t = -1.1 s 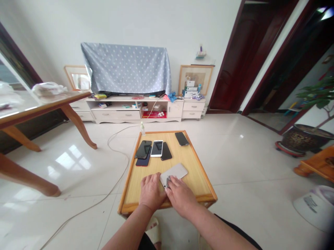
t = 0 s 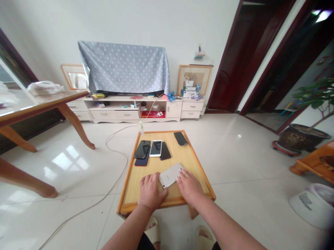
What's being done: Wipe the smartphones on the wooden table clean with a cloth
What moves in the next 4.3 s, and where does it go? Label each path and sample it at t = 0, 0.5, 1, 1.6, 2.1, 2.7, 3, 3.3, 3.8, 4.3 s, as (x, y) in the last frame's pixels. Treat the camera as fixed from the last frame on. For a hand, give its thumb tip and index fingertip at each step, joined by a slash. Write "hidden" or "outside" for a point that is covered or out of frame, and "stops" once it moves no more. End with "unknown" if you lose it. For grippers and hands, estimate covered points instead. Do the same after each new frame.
small white wiping cloth: (181, 172) (169, 181) (165, 181) (176, 169) (177, 168) (162, 182) (174, 170) (175, 168) (172, 167) (173, 165)
right hand: (177, 178)/(177, 174) (170, 185)/(169, 180) (167, 186)/(165, 182) (173, 176)/(173, 173) (175, 173)/(174, 170) (165, 187)/(161, 182) (172, 177)/(171, 173) (173, 175)/(172, 171) (172, 172)/(170, 167) (171, 171)/(172, 165)

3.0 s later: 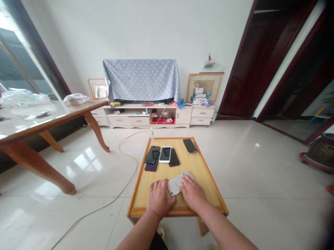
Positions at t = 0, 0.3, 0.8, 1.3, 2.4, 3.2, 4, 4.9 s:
small white wiping cloth: (183, 177) (184, 176) (182, 174) (182, 172) (179, 189) (185, 182) (176, 177) (193, 179)
right hand: (181, 184)/(180, 180) (182, 183)/(181, 179) (181, 180)/(179, 174) (181, 178)/(181, 172) (180, 198)/(178, 188) (182, 192)/(182, 184) (174, 186)/(172, 180) (192, 187)/(191, 181)

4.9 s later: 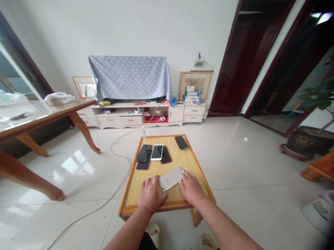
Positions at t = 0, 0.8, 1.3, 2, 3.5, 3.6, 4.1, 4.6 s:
white and rose-gold smartphone: (172, 178) (169, 180) (168, 179) (167, 178) (168, 177) (165, 178) (166, 179) (167, 170)
small white wiping cloth: (183, 174) (178, 176) (178, 175) (180, 172) (161, 178) (172, 175) (176, 172) (181, 170)
left hand: (164, 192)/(161, 179) (164, 192)/(160, 180) (163, 189)/(157, 175) (162, 188)/(156, 176) (159, 184)/(160, 185) (159, 184)/(159, 185) (159, 182)/(160, 183) (158, 176)/(158, 177)
right hand: (181, 181)/(181, 176) (174, 186)/(176, 177) (178, 178)/(178, 179) (180, 173)/(180, 171) (164, 176)/(160, 178) (173, 169)/(170, 172) (176, 165)/(174, 165) (181, 163)/(180, 166)

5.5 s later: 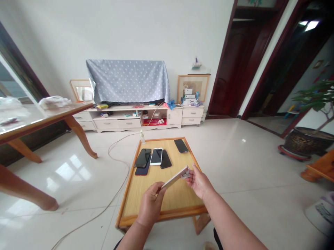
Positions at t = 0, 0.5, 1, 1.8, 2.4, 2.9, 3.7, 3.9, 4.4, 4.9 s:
white and rose-gold smartphone: (174, 179) (180, 184) (178, 185) (176, 186) (175, 187) (177, 187) (175, 187) stops
small white wiping cloth: (186, 174) (190, 172) (187, 171) (185, 181) (183, 179) (172, 189) (177, 181) (170, 185) (172, 179) (175, 178)
left hand: (166, 189)/(166, 187) (171, 198)/(172, 191) (174, 199)/(168, 181) (172, 199)/(168, 183) (171, 200)/(164, 180) (166, 199)/(163, 183) (165, 200)/(163, 184) (163, 199)/(162, 184) (164, 200)/(159, 180) (165, 201)/(160, 181)
right hand: (191, 166)/(188, 171) (190, 177)/(188, 173) (186, 175)/(185, 171) (187, 178)/(186, 178) (182, 185)/(181, 185) (171, 197)/(169, 193) (172, 188)/(171, 185) (168, 192)/(166, 186) (172, 183)/(169, 179) (173, 185)/(171, 179)

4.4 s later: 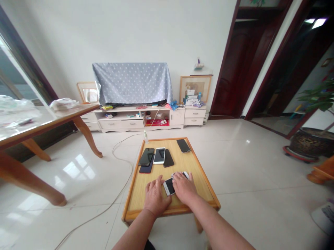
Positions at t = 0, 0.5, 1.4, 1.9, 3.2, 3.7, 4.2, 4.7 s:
small white wiping cloth: (175, 176) (178, 175) (186, 176) (187, 180) (167, 181) (173, 183) (177, 186) (179, 187)
right hand: (175, 179)/(172, 176) (176, 181)/(174, 176) (184, 183)/(183, 178) (186, 186)/(185, 180) (166, 188)/(163, 183) (170, 190)/(169, 182) (175, 193)/(173, 186) (177, 194)/(174, 189)

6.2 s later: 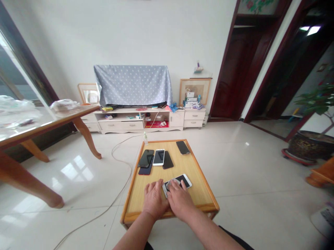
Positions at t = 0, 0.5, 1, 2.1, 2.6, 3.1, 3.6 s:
small white wiping cloth: (173, 183) (169, 185) (175, 189) (182, 178) (185, 176) (172, 184) (171, 181)
right hand: (170, 190)/(168, 183) (167, 192)/(164, 184) (172, 198)/(170, 191) (181, 184)/(178, 179) (184, 182)/(182, 179) (175, 188)/(172, 189) (179, 180)/(176, 182)

